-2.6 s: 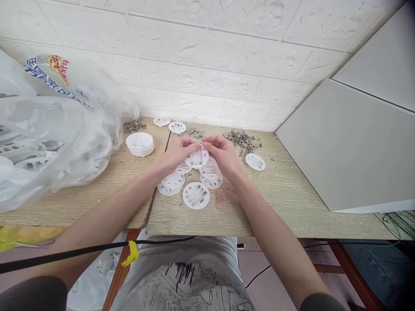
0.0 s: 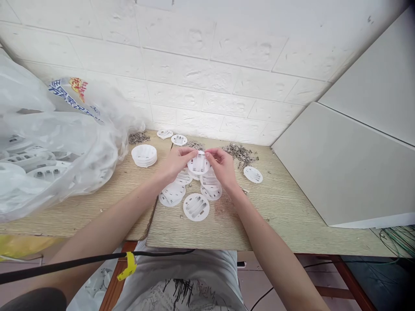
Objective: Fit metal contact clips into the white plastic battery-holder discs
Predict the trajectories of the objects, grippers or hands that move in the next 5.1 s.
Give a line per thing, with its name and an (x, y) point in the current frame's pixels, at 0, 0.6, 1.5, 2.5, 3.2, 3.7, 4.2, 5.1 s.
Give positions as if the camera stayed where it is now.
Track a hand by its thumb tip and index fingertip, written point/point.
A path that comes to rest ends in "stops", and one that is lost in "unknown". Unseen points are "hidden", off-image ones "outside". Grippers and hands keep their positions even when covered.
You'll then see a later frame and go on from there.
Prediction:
white plastic battery-holder disc: (198, 163) (199, 166) (199, 166) (192, 158) (192, 160) (193, 160) (193, 161) (197, 166)
thin wooden stick: hidden hidden hidden (232, 182) (199, 152) hidden hidden (202, 158)
left hand: (202, 151)/(201, 154) (204, 154)/(203, 156) (203, 159)/(201, 159) (194, 146)/(198, 149) (192, 148)/(193, 153) (193, 146)/(190, 155) (190, 150)/(192, 155) (195, 153)/(200, 151)
right hand: (204, 152)/(204, 154) (204, 158)/(205, 159) (205, 152)/(204, 160) (236, 184)/(233, 188) (200, 154)/(199, 157) (196, 154)/(195, 157) (197, 152)/(195, 156) (196, 160)/(197, 164)

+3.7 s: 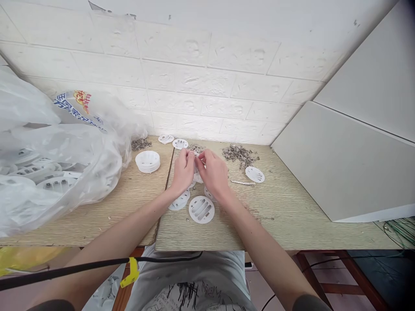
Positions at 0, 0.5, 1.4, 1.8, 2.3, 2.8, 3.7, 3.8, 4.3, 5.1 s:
white plastic battery-holder disc: (214, 183) (214, 183) (214, 183) (214, 183) (214, 183) (218, 183) (209, 163) (209, 163) (208, 166) (208, 168)
thin wooden stick: hidden hidden (205, 161) (215, 158) (226, 157) (224, 157) (224, 155) (224, 154) (218, 158) (217, 156)
left hand: (196, 151)/(193, 159) (193, 155)/(194, 159) (197, 157)/(202, 155) (199, 152)/(200, 150) (203, 165)/(207, 164) (215, 181)/(214, 175) (210, 163)/(201, 159) (210, 163)/(202, 156) (210, 162)/(211, 158) (209, 159)/(207, 159)
right hand: (198, 158)/(198, 161) (199, 156)/(198, 159) (199, 164)/(200, 168) (201, 161)/(204, 161) (214, 163)/(216, 161) (213, 163)/(215, 162) (217, 154)/(218, 159) (217, 155)/(217, 160) (214, 159)/(215, 162) (210, 159)/(212, 162)

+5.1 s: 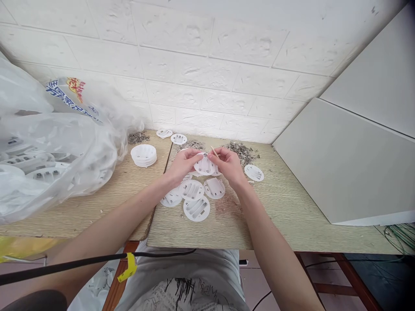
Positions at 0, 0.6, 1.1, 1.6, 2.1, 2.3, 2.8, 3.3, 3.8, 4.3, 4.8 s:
white plastic battery-holder disc: (204, 163) (202, 168) (203, 165) (201, 167) (202, 168) (203, 167) (202, 169) (207, 158) (209, 151) (201, 150) (201, 152)
thin wooden stick: (215, 152) (213, 152) (212, 153) (212, 151) (214, 151) (216, 150) (214, 152) (223, 149) (222, 151) (208, 156) (208, 157)
left hand: (206, 155)/(205, 155) (209, 157)/(207, 158) (205, 154)/(205, 156) (207, 156)/(206, 158) (208, 158)/(205, 159) (206, 157)/(205, 158) (203, 163)/(202, 162) (209, 155)/(207, 146) (207, 149)/(209, 147) (199, 144)/(205, 147) (201, 145)/(206, 147)
right hand: (207, 155)/(209, 158) (202, 158)/(208, 157) (206, 157)/(207, 158) (206, 155)/(206, 156) (206, 156)/(207, 156) (206, 155)/(207, 155) (205, 156)/(205, 157) (211, 150)/(212, 149) (212, 147)/(210, 151) (207, 157)/(203, 158) (207, 159)/(204, 166)

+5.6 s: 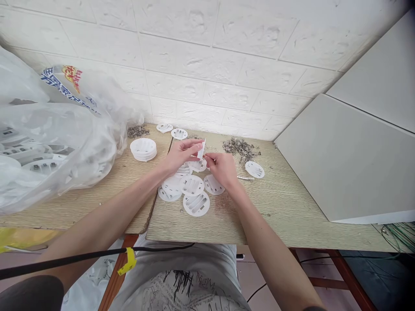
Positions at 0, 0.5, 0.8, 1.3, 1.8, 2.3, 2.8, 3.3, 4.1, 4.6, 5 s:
white plastic battery-holder disc: (202, 149) (202, 147) (204, 151) (203, 153) (202, 147) (202, 148) (201, 147) (205, 149) (213, 146) (201, 152) (193, 150)
left hand: (203, 145)/(205, 142) (203, 141)/(207, 142) (207, 146)/(209, 142) (207, 147)/(208, 145) (202, 140)/(206, 143) (202, 139)/(206, 142) (203, 139)/(205, 142) (205, 144)/(204, 139) (209, 152)/(207, 146) (199, 132)/(204, 149) (199, 142)/(196, 143)
right hand: (207, 157)/(205, 167) (209, 151)/(205, 158) (209, 154)/(206, 162) (209, 155)/(207, 166) (208, 153)/(203, 159) (209, 154)/(204, 160) (208, 154)/(204, 160) (209, 154)/(205, 162) (211, 155)/(210, 164) (209, 153)/(204, 155) (204, 153)/(200, 158)

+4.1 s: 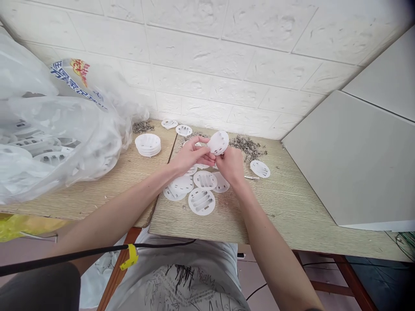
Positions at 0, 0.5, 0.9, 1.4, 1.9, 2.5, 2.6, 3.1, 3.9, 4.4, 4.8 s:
white plastic battery-holder disc: (218, 143) (205, 149) (197, 147) (194, 149) (194, 151) (195, 154) (195, 154) (195, 154) (195, 149) (206, 152) (220, 170)
thin wooden stick: hidden hidden (210, 151) (206, 154) (204, 156) (202, 155) (203, 155) (203, 156) (205, 153) (222, 145) (229, 171)
left hand: (213, 149)/(212, 143) (204, 128)/(208, 146) (204, 138)/(201, 140) (190, 125)/(205, 143) (190, 127)/(204, 144) (192, 135)/(199, 146) (193, 135)/(200, 146) (194, 136)/(200, 147) (193, 134)/(202, 143) (212, 149)/(215, 140) (228, 168)/(225, 171)
right hand: (216, 152)/(214, 161) (213, 150)/(209, 152) (208, 150)/(204, 155) (205, 155)/(201, 156) (202, 157)/(197, 160) (199, 155)/(194, 158) (199, 155)/(195, 159) (199, 156)/(196, 161) (202, 152)/(198, 158) (212, 146)/(215, 147) (236, 173)/(230, 171)

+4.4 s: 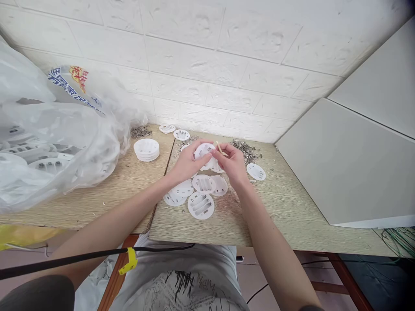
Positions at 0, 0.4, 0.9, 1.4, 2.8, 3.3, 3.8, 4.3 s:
white plastic battery-holder disc: (205, 156) (219, 174) (242, 194) (241, 196) (239, 199) (235, 197) (226, 179) (209, 156)
thin wooden stick: (220, 149) (228, 175) (245, 179) (244, 181) hidden (222, 140) (236, 147) (227, 144)
left hand: (211, 154)/(214, 145) (227, 172)/(224, 175) (239, 188)/(237, 190) (240, 192)/(238, 193) (235, 190)/(230, 190) (234, 188)/(232, 188) (228, 173)/(227, 172) (215, 145)/(211, 147)
right hand: (211, 150)/(213, 152) (234, 177)/(228, 175) (240, 187)/(248, 191) (244, 192)/(246, 193) unknown

